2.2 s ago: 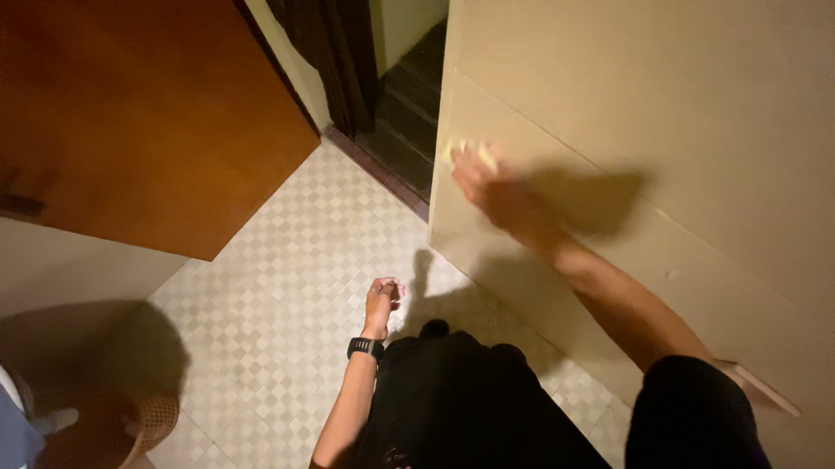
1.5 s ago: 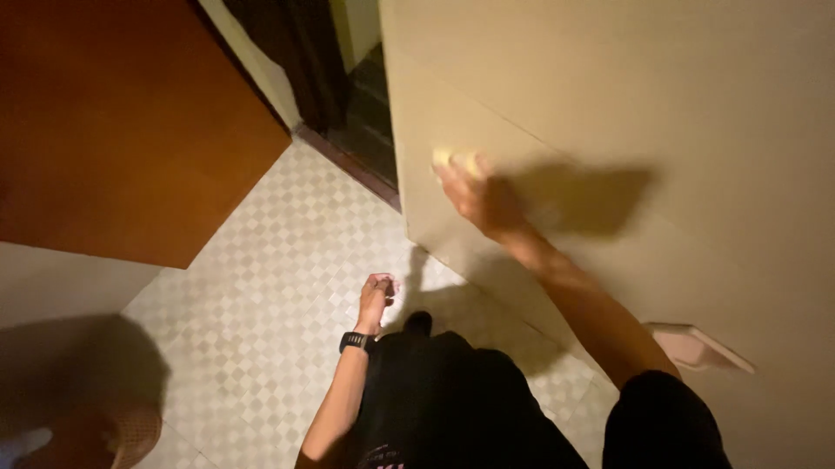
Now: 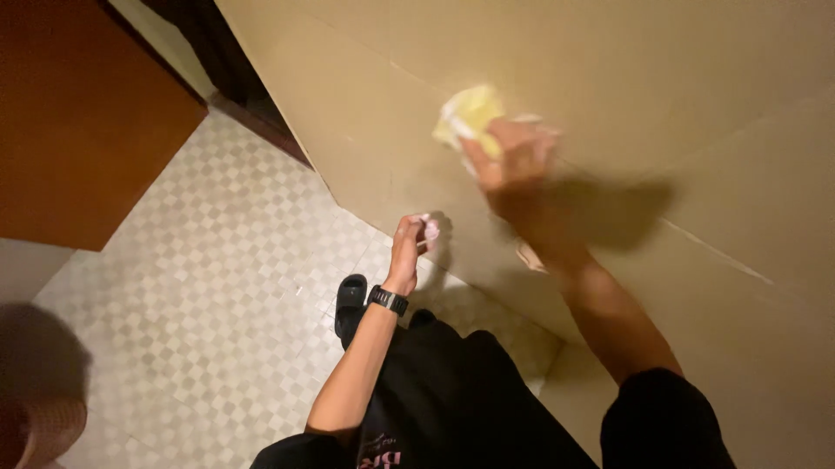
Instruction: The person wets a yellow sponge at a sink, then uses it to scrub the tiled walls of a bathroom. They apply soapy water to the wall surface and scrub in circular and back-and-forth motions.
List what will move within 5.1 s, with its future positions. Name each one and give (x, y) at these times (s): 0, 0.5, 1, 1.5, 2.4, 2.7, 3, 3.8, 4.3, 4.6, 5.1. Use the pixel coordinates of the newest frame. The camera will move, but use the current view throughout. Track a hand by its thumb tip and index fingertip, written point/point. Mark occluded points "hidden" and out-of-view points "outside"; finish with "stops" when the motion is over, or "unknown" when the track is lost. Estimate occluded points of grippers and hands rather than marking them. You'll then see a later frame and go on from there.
yellow sponge: (472, 120) (443, 162) (450, 168) (513, 171) (467, 206) (536, 166) (484, 218) (543, 202) (540, 211) (658, 263) (609, 248)
left hand: (420, 222)/(427, 221) (454, 151)/(409, 137) (463, 183)/(437, 165) (504, 202)/(500, 169) (473, 197)/(442, 205) (559, 180)/(523, 170) (496, 218)/(461, 220) (568, 216)/(522, 206) (570, 220)/(525, 212) (650, 265)/(651, 262) (605, 286)/(590, 247)
right hand: (457, 151)/(473, 140) (477, 244)/(469, 224) (500, 344)/(497, 333) (513, 377)/(513, 368) (558, 370)/(554, 362) (559, 376)/(557, 371) (557, 377)/(558, 376) (557, 389)/(551, 381) (595, 378)/(583, 363) (652, 341)/(649, 336) (618, 297)/(618, 271)

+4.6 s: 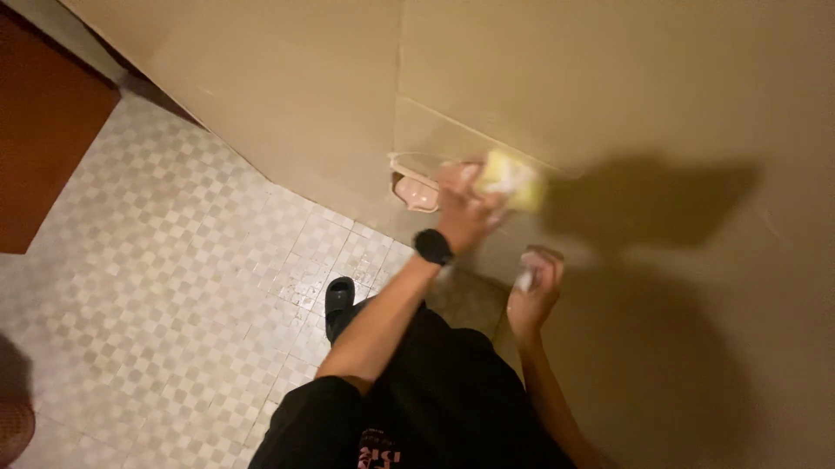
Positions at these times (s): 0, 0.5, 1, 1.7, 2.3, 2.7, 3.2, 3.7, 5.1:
yellow sponge: (510, 181) (455, 169) (484, 156) (493, 192) (506, 222) (496, 198) (590, 209) (494, 180) (420, 197)
left hand: (506, 185)/(500, 180) (465, 211)/(444, 172) (380, 243)/(386, 224) (342, 262)/(354, 253) (352, 287)/(363, 276) (387, 294)/(398, 283) (380, 313)/(389, 301) (443, 266)/(452, 256) (442, 203)/(408, 185)
right hand: (529, 266)/(523, 261) (466, 218)/(450, 188) (471, 180)/(457, 172) (508, 206)/(510, 198) (508, 230)/(498, 222) (519, 214)/(503, 203) (581, 229)/(574, 224) (476, 203)/(473, 197) (441, 232)/(435, 204)

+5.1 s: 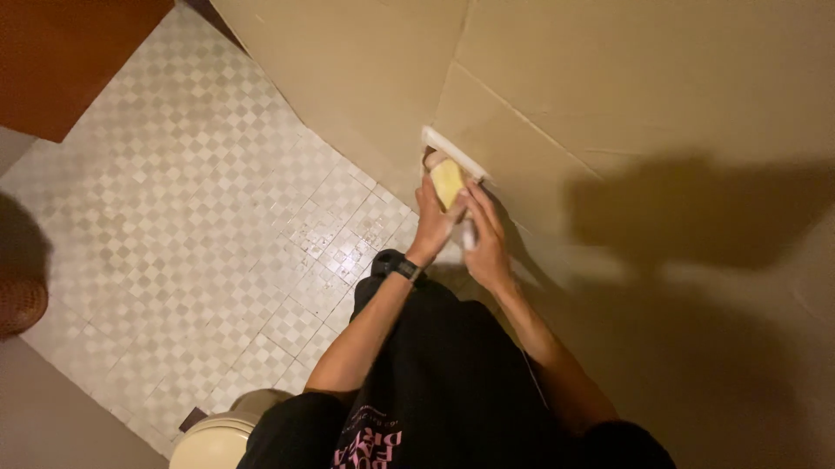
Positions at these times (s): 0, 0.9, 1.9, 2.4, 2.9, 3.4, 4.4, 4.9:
yellow sponge: (447, 182) (458, 178) (424, 180) (458, 208) (456, 211) (447, 182) (439, 177) (463, 185)
left hand: (468, 194)/(437, 167) (449, 196)/(453, 172) (424, 162)/(429, 162) (436, 181)/(456, 182) (444, 188)/(464, 192) (454, 183)/(453, 182) (459, 182)/(463, 171) (455, 162)/(441, 147)
right hand: (460, 223)/(460, 193) (511, 260)/(497, 249) (507, 265)/(495, 255) (507, 270)/(495, 259) (507, 269)/(495, 260) (505, 270)/(493, 259) (494, 275)/(484, 266) (495, 278)/(483, 267)

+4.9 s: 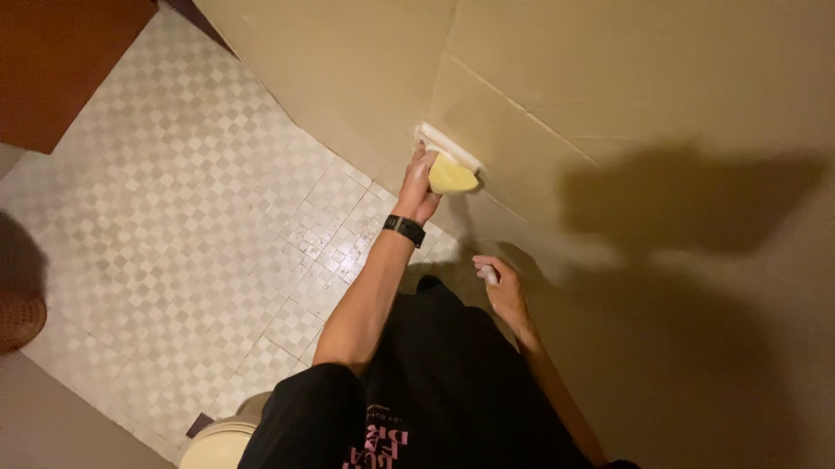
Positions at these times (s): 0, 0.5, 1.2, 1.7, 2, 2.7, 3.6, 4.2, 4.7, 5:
yellow sponge: (450, 175) (447, 170) (417, 162) (454, 176) (438, 167) (418, 158) (493, 159) (525, 204) (596, 167) (525, 200)
left hand: (440, 152)/(426, 137) (427, 149)/(434, 140) (444, 173)/(453, 160) (446, 150)/(447, 145) (422, 150)/(433, 144) (453, 164)/(451, 157) (494, 168)/(477, 149) (529, 201)/(492, 186) (419, 235)/(423, 234) (366, 284)/(366, 284)
right hand: (487, 266)/(474, 255) (492, 275)/(480, 264) (477, 270)/(467, 261) (478, 269)/(467, 259) (485, 272)/(474, 261) (486, 275)/(474, 267) (487, 289)/(481, 281) (542, 261)/(561, 245) (567, 187)/(539, 168) (509, 213)/(494, 207)

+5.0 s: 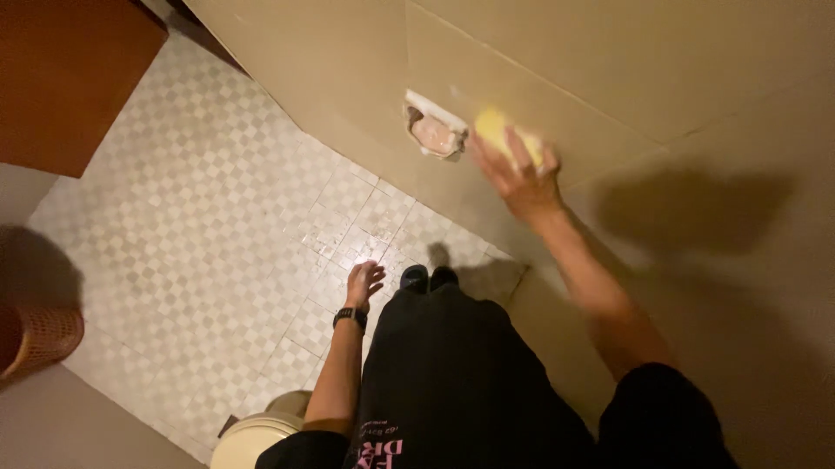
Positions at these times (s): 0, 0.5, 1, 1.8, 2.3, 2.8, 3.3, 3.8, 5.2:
yellow sponge: (508, 138) (553, 108) (590, 180) (669, 159) (595, 199) (633, 192) (624, 207) (720, 233) (731, 258)
left hand: (372, 259)/(372, 262) (333, 312)/(338, 310) (362, 308)/(364, 304) (372, 310)/(373, 307) (417, 254)/(419, 252) (632, 225)/(638, 183) (609, 221)/(630, 210) (684, 236)/(720, 249) (729, 278)/(751, 287)
right hand: (494, 153)/(478, 149) (567, 142)/(507, 110) (570, 185)/(570, 181) (621, 165)/(623, 157) (590, 201)/(579, 188) (592, 210)/(640, 191) (624, 253)/(648, 250) (558, 289)/(556, 280) (550, 300)/(546, 292)

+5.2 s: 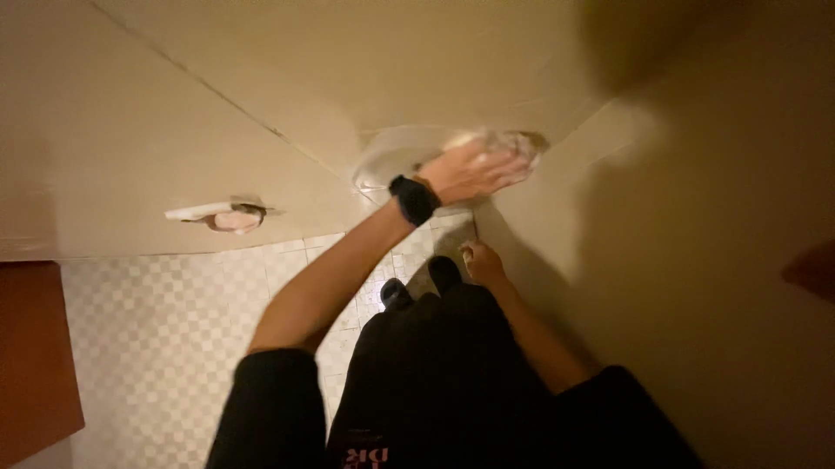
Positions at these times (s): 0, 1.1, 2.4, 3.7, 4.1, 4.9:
yellow sponge: (493, 150) (514, 159) (450, 189) (404, 190) (449, 170) (319, 192)
left hand: (504, 167)/(527, 159) (507, 176)/(540, 170) (450, 205)/(467, 201) (323, 344)/(317, 334) (298, 348)/(293, 338) (295, 387)/(294, 381)
right hand: (464, 253)/(460, 248) (470, 258)/(467, 251) (473, 245)/(472, 240) (421, 198)/(405, 199) (457, 168)/(478, 157) (311, 202)/(306, 198)

